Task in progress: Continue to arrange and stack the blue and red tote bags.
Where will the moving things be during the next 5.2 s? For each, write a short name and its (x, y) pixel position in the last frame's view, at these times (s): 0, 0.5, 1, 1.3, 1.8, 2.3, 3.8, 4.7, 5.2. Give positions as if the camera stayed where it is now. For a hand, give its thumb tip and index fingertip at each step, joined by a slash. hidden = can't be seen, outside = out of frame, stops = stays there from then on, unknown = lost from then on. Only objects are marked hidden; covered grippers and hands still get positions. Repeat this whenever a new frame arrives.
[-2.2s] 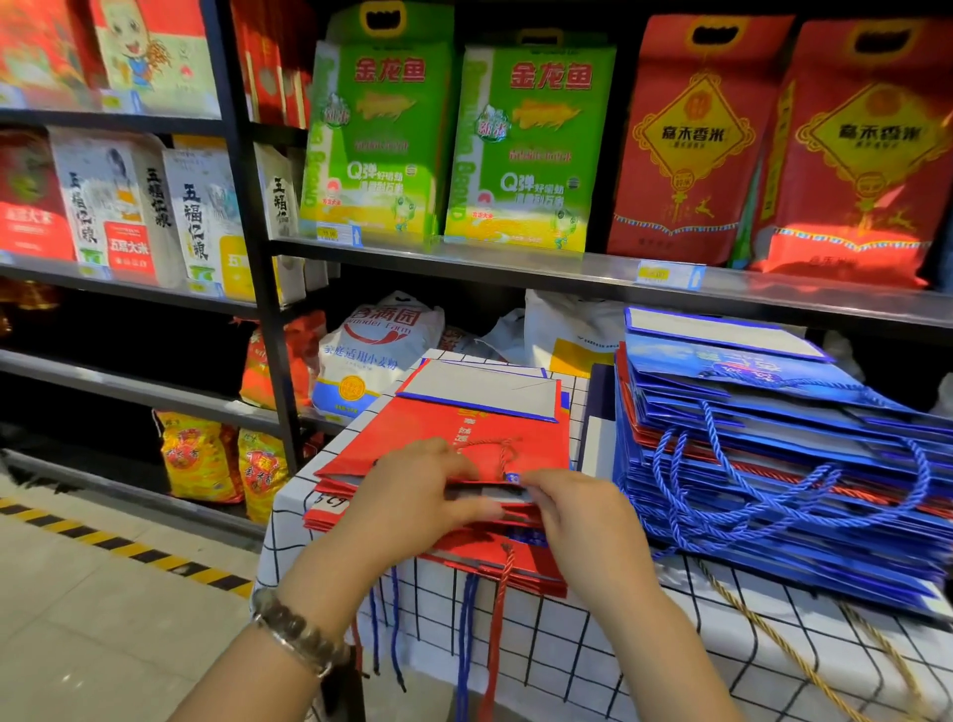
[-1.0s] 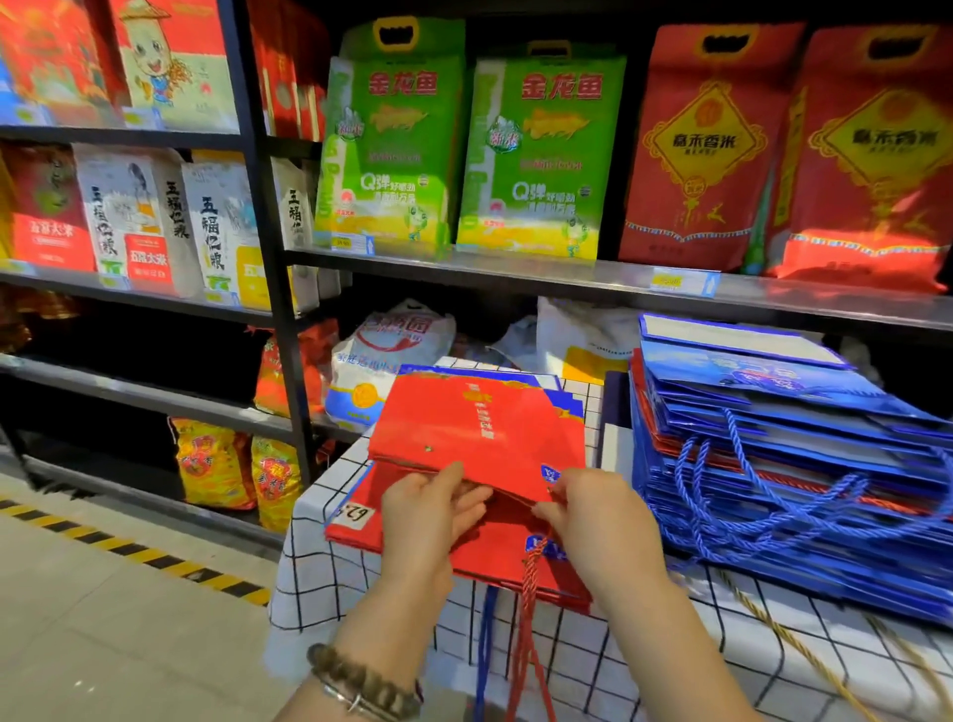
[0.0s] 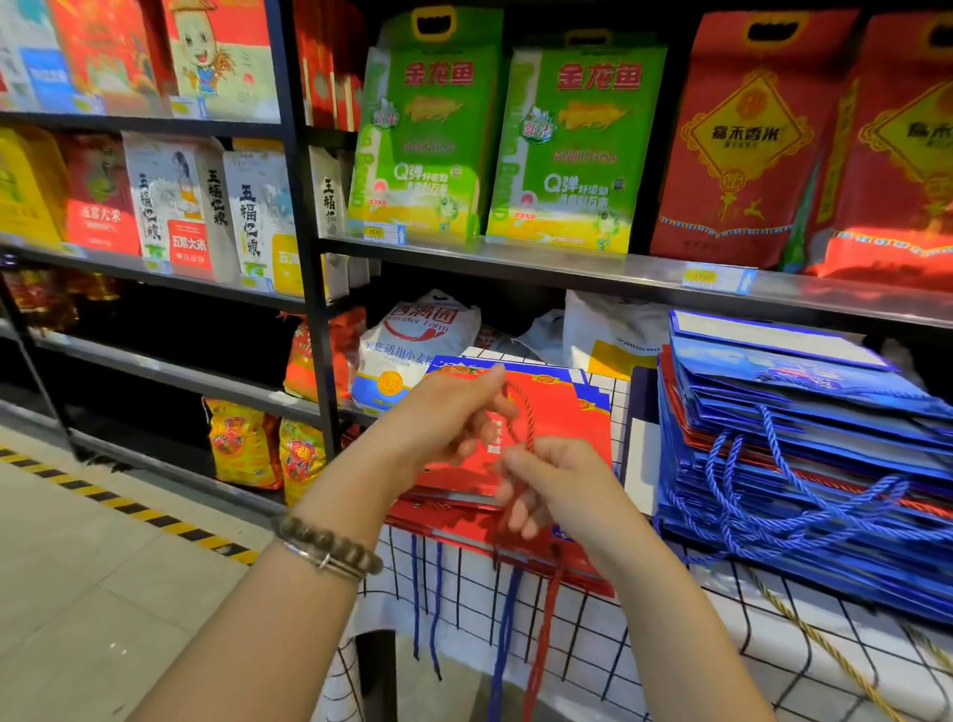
red paper tote bag: (506, 435) (485, 427) (493, 432) (498, 432) (499, 430) (500, 431) (494, 446) (454, 311) (465, 276)
left hand: (506, 367)/(521, 419) (424, 441)/(420, 449) (430, 457)/(426, 458) (443, 459)/(430, 474) (414, 476)/(457, 469) (429, 485)/(450, 486) (420, 438)/(404, 462) (368, 324)/(368, 330) (332, 187)/(347, 191)
right hand: (499, 452)/(495, 474) (448, 455)/(457, 429) (441, 483)/(442, 464) (447, 462)/(453, 465) (460, 448)/(467, 458) (460, 451)/(465, 466) (433, 543)/(441, 480) (495, 321)/(507, 252) (591, 250)/(585, 290)

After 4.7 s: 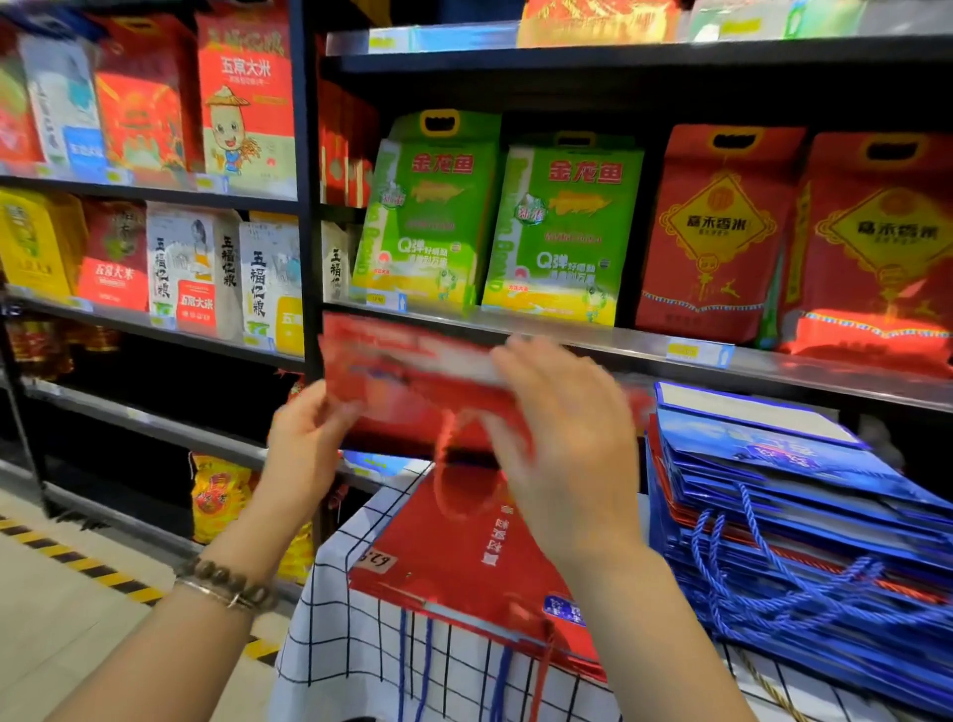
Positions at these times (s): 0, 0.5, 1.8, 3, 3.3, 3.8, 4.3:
red paper tote bag: (454, 390) (465, 357) (790, 442) (768, 442) (774, 436) stops
red paper tote bag: (476, 536) (476, 536) (476, 536) (476, 536) (476, 536) (522, 535) (497, 549)
left hand: (371, 395)/(371, 401) (348, 276)/(362, 280) (700, 406)/(700, 422) (786, 482)/(759, 506) (734, 398)/(745, 384) (494, 553)/(471, 541) (508, 620)/(495, 563)
right hand: (491, 403)/(504, 343) (578, 336)/(573, 370) (910, 480)/(934, 485) (802, 476)/(829, 500) (804, 404)/(821, 427) (502, 626)/(516, 576) (578, 648)/(564, 617)

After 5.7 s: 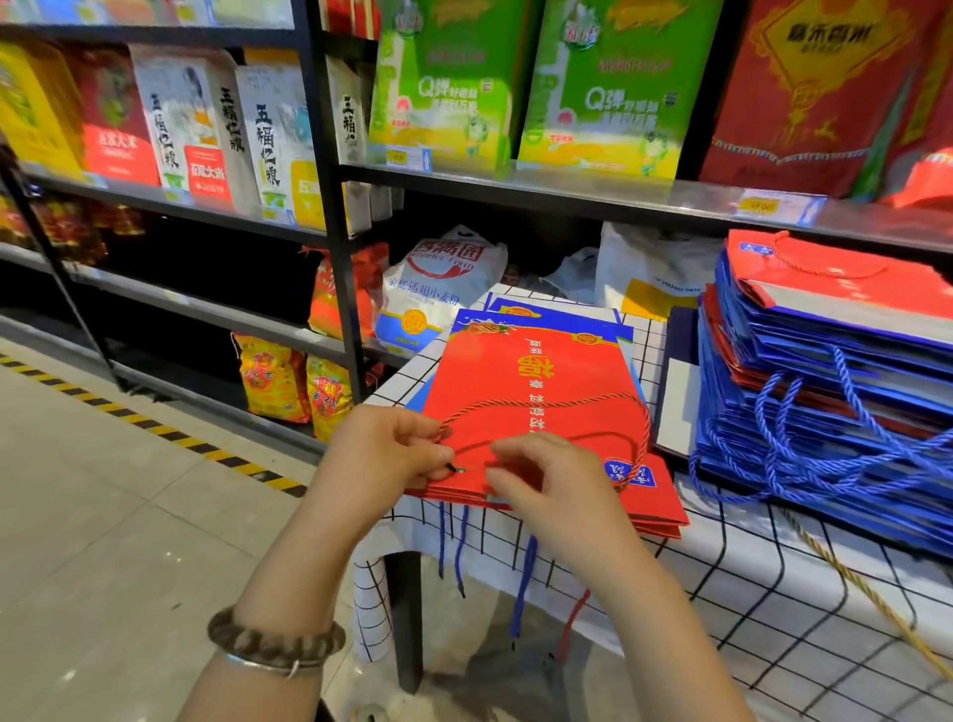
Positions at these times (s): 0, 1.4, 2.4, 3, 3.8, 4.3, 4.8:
red paper tote bag: (539, 409) (535, 408) (536, 404) (538, 325) (505, 383) (503, 375) (498, 382)
left hand: (447, 453)/(453, 439) (470, 441)/(460, 475) (434, 375)/(438, 380) (501, 401)/(500, 361) (448, 434)/(428, 443) (500, 407)/(515, 399) (543, 424)/(535, 451)
right hand: (488, 465)/(485, 440) (460, 498)/(470, 515) (524, 542)/(509, 481) (584, 381)/(579, 366) (507, 451)/(525, 423) (498, 428)/(498, 439) (558, 354)/(548, 389)

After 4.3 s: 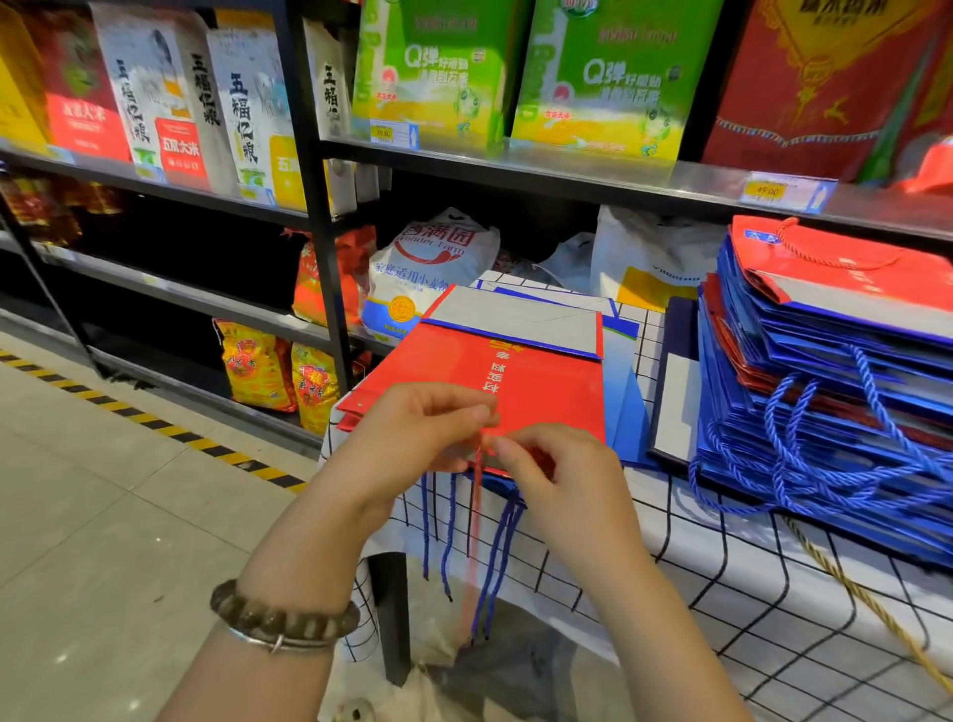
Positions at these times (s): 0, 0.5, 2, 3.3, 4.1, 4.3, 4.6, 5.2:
left hand: (486, 409)/(503, 401) (533, 429)/(525, 459) (548, 429)/(561, 410) (566, 443)/(586, 414) (572, 443)/(588, 421) (578, 445)/(592, 427) (557, 408)/(567, 390) (428, 362)/(385, 383)
right hand: (484, 433)/(485, 443) (551, 352)/(540, 391) (569, 470)/(565, 455) (598, 435)/(593, 448) (577, 465)/(594, 494) (563, 466)/(584, 495) (568, 448)/(588, 490) (605, 395)/(612, 386)

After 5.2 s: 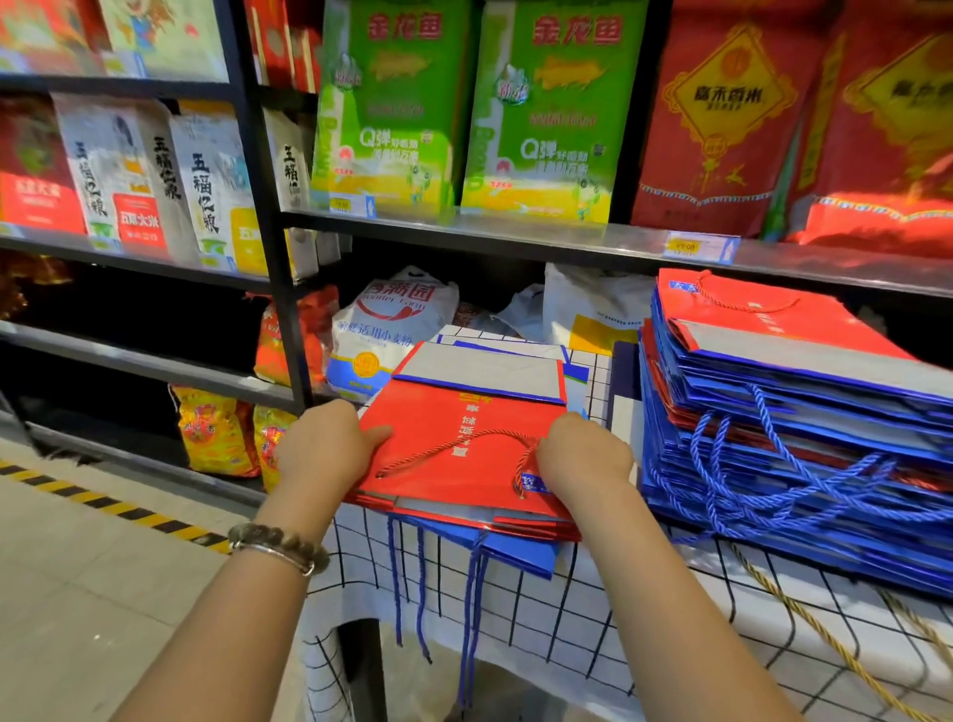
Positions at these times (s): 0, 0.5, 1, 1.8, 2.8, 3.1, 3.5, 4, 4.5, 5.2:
red paper tote bag: (465, 435) (461, 265) (865, 245) (805, 329) (778, 326) stops
blue paper tote bag: (499, 548) (499, 548) (499, 548) (499, 548) (536, 444) (488, 438) (469, 432) (485, 438) (489, 446) (483, 448)
left hand: (390, 419)/(348, 443) (351, 244)/(304, 278) (706, 226)/(658, 251) (820, 352)/(783, 377) (519, 400)/(507, 396) (446, 465)/(429, 437) (454, 476)/(440, 457) (516, 534)/(508, 543) (506, 511)/(514, 526) (408, 491)/(376, 513)
right hand: (558, 438)/(565, 429) (566, 249)/(584, 242) outside (800, 344)/(797, 354) (664, 299)/(646, 279) (471, 549)/(484, 501) (508, 497)/(500, 510) (512, 472)/(500, 466) (520, 541)/(514, 531) (578, 468)/(562, 471)

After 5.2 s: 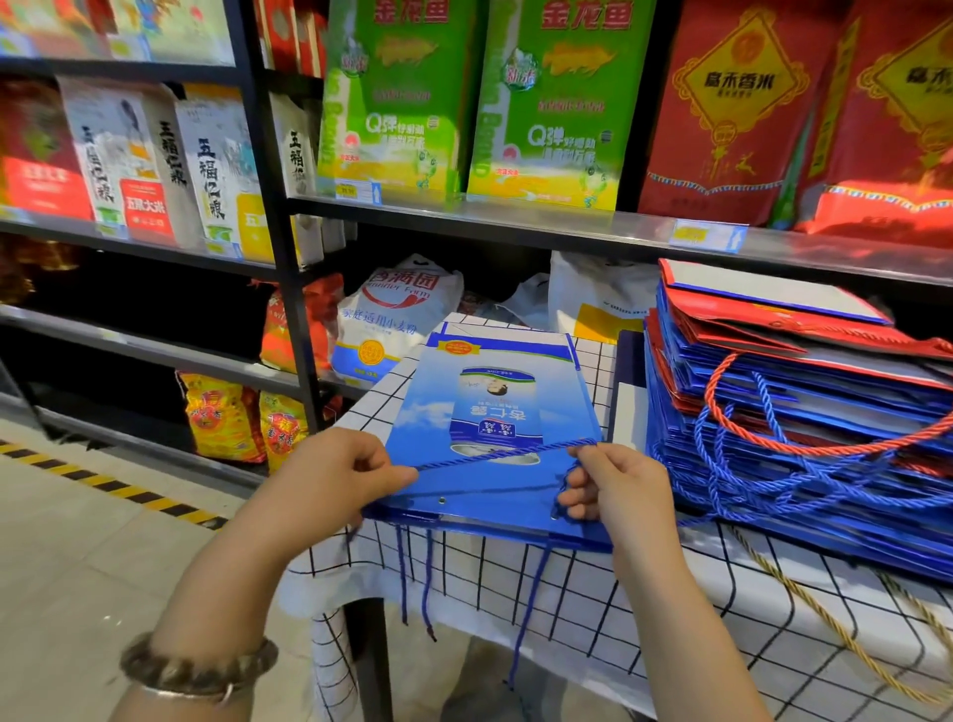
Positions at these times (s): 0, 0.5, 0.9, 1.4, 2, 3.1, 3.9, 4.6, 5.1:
blue paper tote bag: (491, 424) (495, 425) (493, 423) (494, 424) (492, 425) (493, 420) (495, 416) (471, 358) (473, 411)
left hand: (414, 472)/(383, 492) (416, 443)/(415, 447) (442, 443)/(442, 439) (448, 480)/(446, 497) (444, 488)/(435, 511) (449, 465)/(449, 482) (409, 400)/(399, 453) (476, 418)/(484, 389) (462, 462)/(475, 439)
right hand: (582, 452)/(566, 454) (449, 486)/(451, 478) (450, 484)/(446, 493) (451, 517)/(452, 491) (462, 544)/(465, 539) (460, 505)/(459, 537) (496, 555)/(478, 491) (479, 441)/(482, 402) (518, 471)/(513, 453)

